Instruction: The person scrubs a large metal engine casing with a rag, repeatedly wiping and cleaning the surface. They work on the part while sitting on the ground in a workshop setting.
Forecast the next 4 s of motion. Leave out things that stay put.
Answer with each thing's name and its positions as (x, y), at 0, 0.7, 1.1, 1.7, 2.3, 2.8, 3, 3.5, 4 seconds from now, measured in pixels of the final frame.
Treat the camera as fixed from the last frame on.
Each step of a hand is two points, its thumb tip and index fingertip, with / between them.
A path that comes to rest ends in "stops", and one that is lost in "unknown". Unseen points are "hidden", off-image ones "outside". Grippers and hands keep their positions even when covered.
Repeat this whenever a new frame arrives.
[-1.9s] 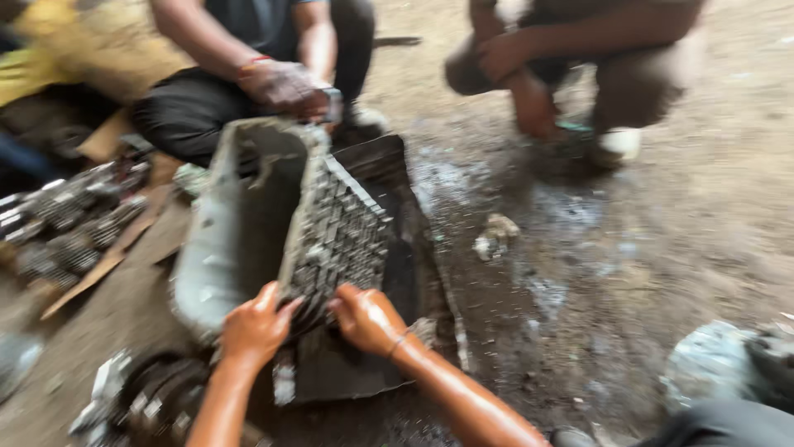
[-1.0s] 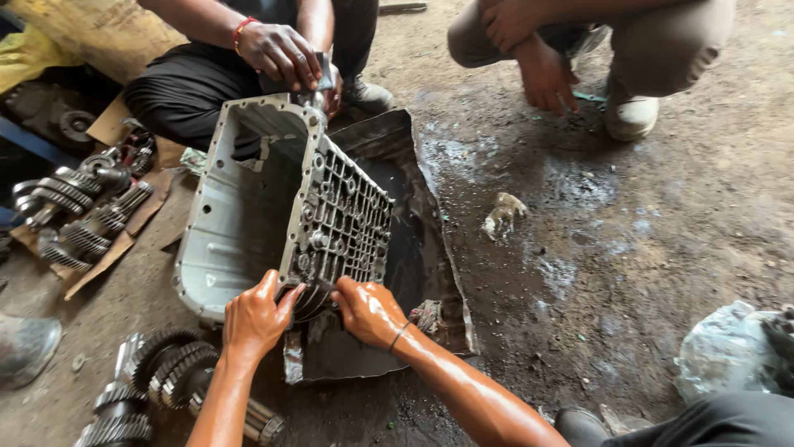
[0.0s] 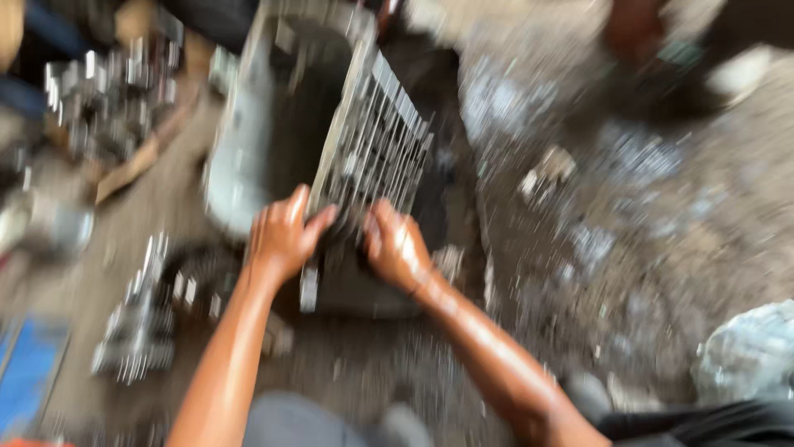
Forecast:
large ribbed metal engine casing: (316, 124) (306, 189) (305, 180) (313, 171) (319, 171) stops
yellow-handled scraper blade: hidden (355, 194) (370, 257) (375, 260) (380, 264) (378, 264) (378, 267) (379, 265) (376, 257)
right hand: (369, 222)/(368, 222) (359, 204)/(362, 213) (353, 220)/(352, 199) (351, 220)/(349, 201) (358, 216)/(354, 202) stops

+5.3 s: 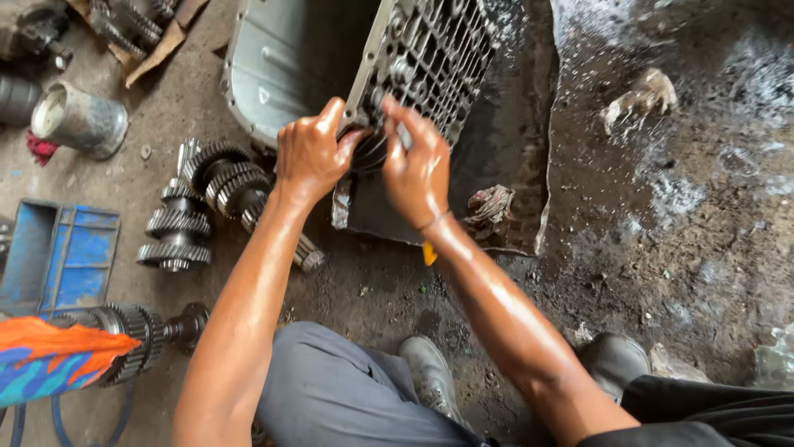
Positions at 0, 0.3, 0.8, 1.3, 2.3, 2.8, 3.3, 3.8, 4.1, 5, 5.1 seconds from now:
large ribbed metal engine casing: (360, 60) (341, 63) (305, 85) (280, 85) (266, 75) (273, 74) (247, 11) (242, 26) (244, 38) (280, 35) (279, 37)
yellow-handled scraper blade: (413, 184) (387, 117) (431, 162) (403, 166) (478, 177) (487, 174) (493, 171) hidden hidden hidden hidden
dirty crumpled rag: (490, 207) (490, 207) (490, 207) (490, 207) (490, 207) (490, 207) (490, 207) (443, 167) (324, 100) (468, 190) (464, 193)
left hand: (363, 127)/(339, 117) (361, 123)/(333, 115) (347, 129)/(319, 118) (339, 129)/(316, 120) (325, 121)/(302, 115) (321, 143)/(298, 140) (295, 145)/(272, 140) (298, 134)/(276, 131) (302, 131)/(280, 126) (317, 136)/(295, 126) (316, 139)/(295, 127)
right hand: (390, 108)/(389, 86) (383, 111)/(379, 84) (361, 106)/(375, 97) (353, 117)/(362, 106) (431, 141)/(444, 137) (485, 154)/(493, 146) (440, 162)/(443, 151) (431, 176)/(441, 167) (324, 93)/(335, 72) (449, 169)/(469, 153) (457, 143)/(486, 134)

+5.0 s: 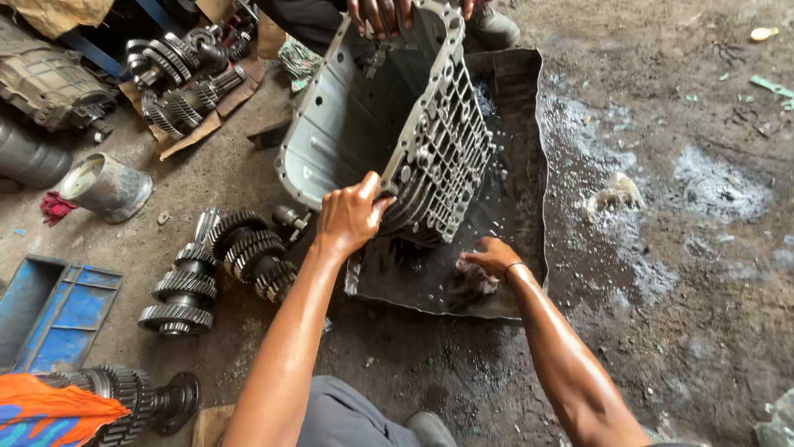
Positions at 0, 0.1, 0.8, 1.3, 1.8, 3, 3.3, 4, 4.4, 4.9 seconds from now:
large ribbed metal engine casing: (387, 124) (386, 125) (379, 124) (377, 120) (374, 119) (375, 114) (375, 119) stops
dirty crumpled rag: (475, 273) (471, 275) (459, 283) (461, 255) (461, 255) (447, 260) (448, 249) (406, 185) (402, 191) (406, 168)
left hand: (391, 197)/(375, 187) (390, 199)/(376, 187) (389, 197)/(373, 188) (394, 198)/(379, 188) (382, 199)/(365, 188) (385, 200)/(370, 191) (385, 198)/(369, 188) (375, 203)/(367, 191) (369, 200)/(366, 190) (363, 202)/(367, 189)
right hand: (463, 252)/(478, 242) (472, 231)/(493, 230) (449, 268)/(452, 253) (465, 204)/(470, 201) (546, 158)/(523, 120) (444, 253)/(444, 235) (439, 251)/(441, 248) (408, 179)/(417, 171) (399, 185)/(402, 179) (407, 169)/(415, 168)

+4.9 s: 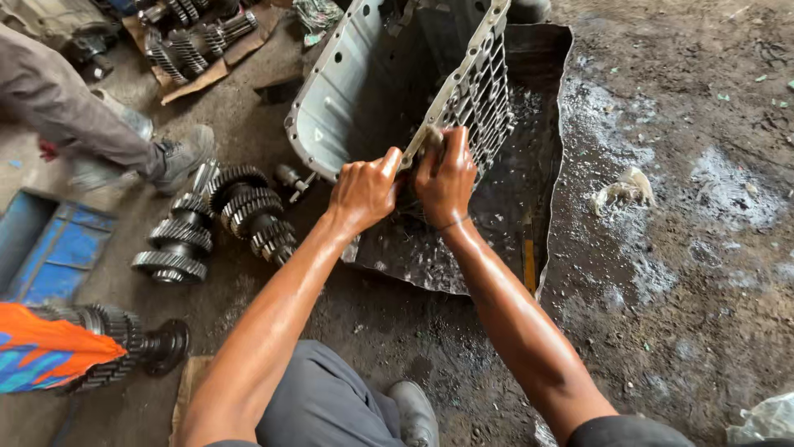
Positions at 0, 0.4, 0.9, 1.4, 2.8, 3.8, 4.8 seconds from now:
large ribbed metal engine casing: (399, 87) (393, 85) (407, 92) (426, 107) (432, 90) (439, 93) (453, 116)
dirty crumpled rag: (433, 143) (437, 157) (445, 147) (440, 212) (462, 162) (442, 172) (428, 209)
left hand: (384, 175)/(388, 162) (402, 177)/(387, 165) (402, 181)/(388, 168) (413, 181)/(397, 169) (411, 180)/(401, 166) (405, 187)/(394, 169) (410, 191)/(404, 177)
right hand: (433, 144)/(442, 143) (441, 160)/(447, 149) (438, 155)/(445, 148) (439, 214)/(442, 208) (454, 180)/(460, 147) (435, 189)/(444, 167) (425, 217)/(434, 200)

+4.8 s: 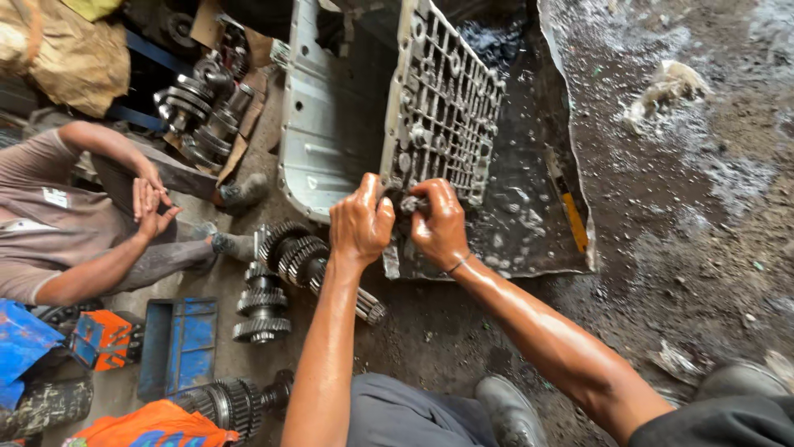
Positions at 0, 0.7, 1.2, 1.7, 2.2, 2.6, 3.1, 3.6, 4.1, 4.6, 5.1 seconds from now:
large ribbed metal engine casing: (387, 106) (386, 116) (380, 125) (369, 120) (352, 91) (343, 94) (335, 87) (337, 96) (358, 92) (377, 103) (380, 113)
dirty crumpled rag: (416, 204) (424, 215) (402, 202) (393, 195) (386, 202) (389, 197) (399, 201) (464, 222) (469, 208) (419, 188) (457, 202)
left hand: (387, 198)/(379, 187) (380, 194)/(376, 190) (371, 188)/(373, 188) (367, 178)/(367, 175) (365, 166)/(366, 175) (364, 159)/(368, 164) (367, 154)/(365, 167) (380, 153)/(364, 160) (383, 147)/(379, 166) (393, 151)/(391, 169) (403, 150)/(386, 172)
right hand: (424, 209)/(420, 191) (437, 227)/(432, 206) (394, 223)/(395, 207) (394, 208)/(390, 189) (391, 208)/(384, 195) (389, 198)/(388, 188) (409, 209)/(400, 192) (482, 227)/(464, 218) (470, 214)/(464, 206) (401, 214)/(404, 193) (471, 224)/(460, 202)

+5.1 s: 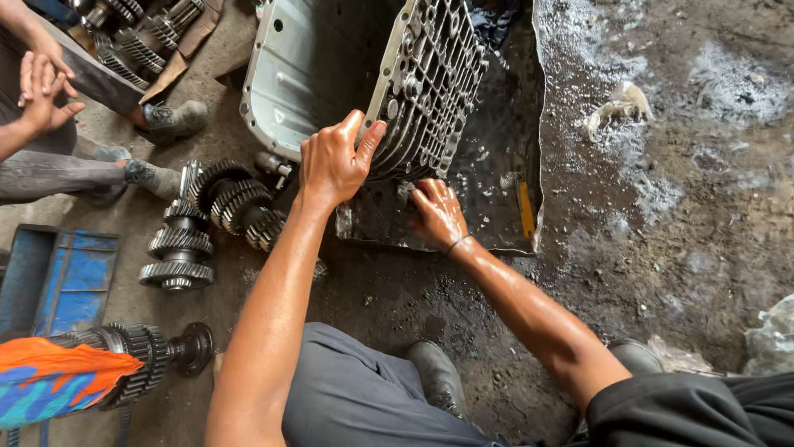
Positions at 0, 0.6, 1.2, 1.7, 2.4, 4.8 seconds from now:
large ribbed metal engine casing: (366, 75) (367, 75) (380, 97) (362, 87) (352, 80) (399, 85)
dirty crumpled rag: (408, 191) (441, 179) (412, 193) (451, 208) (425, 120) hidden
left hand: (381, 123)/(354, 141) (381, 125)/(350, 146) (386, 133)/(361, 151) (386, 122)/(363, 140) (382, 123)/(360, 141) (434, 126)/(418, 136)
right hand: (416, 216)/(411, 192) (455, 182)/(447, 176) (399, 229)/(395, 216) (449, 215)/(445, 206) (425, 144)/(426, 120) (506, 154)/(504, 133)

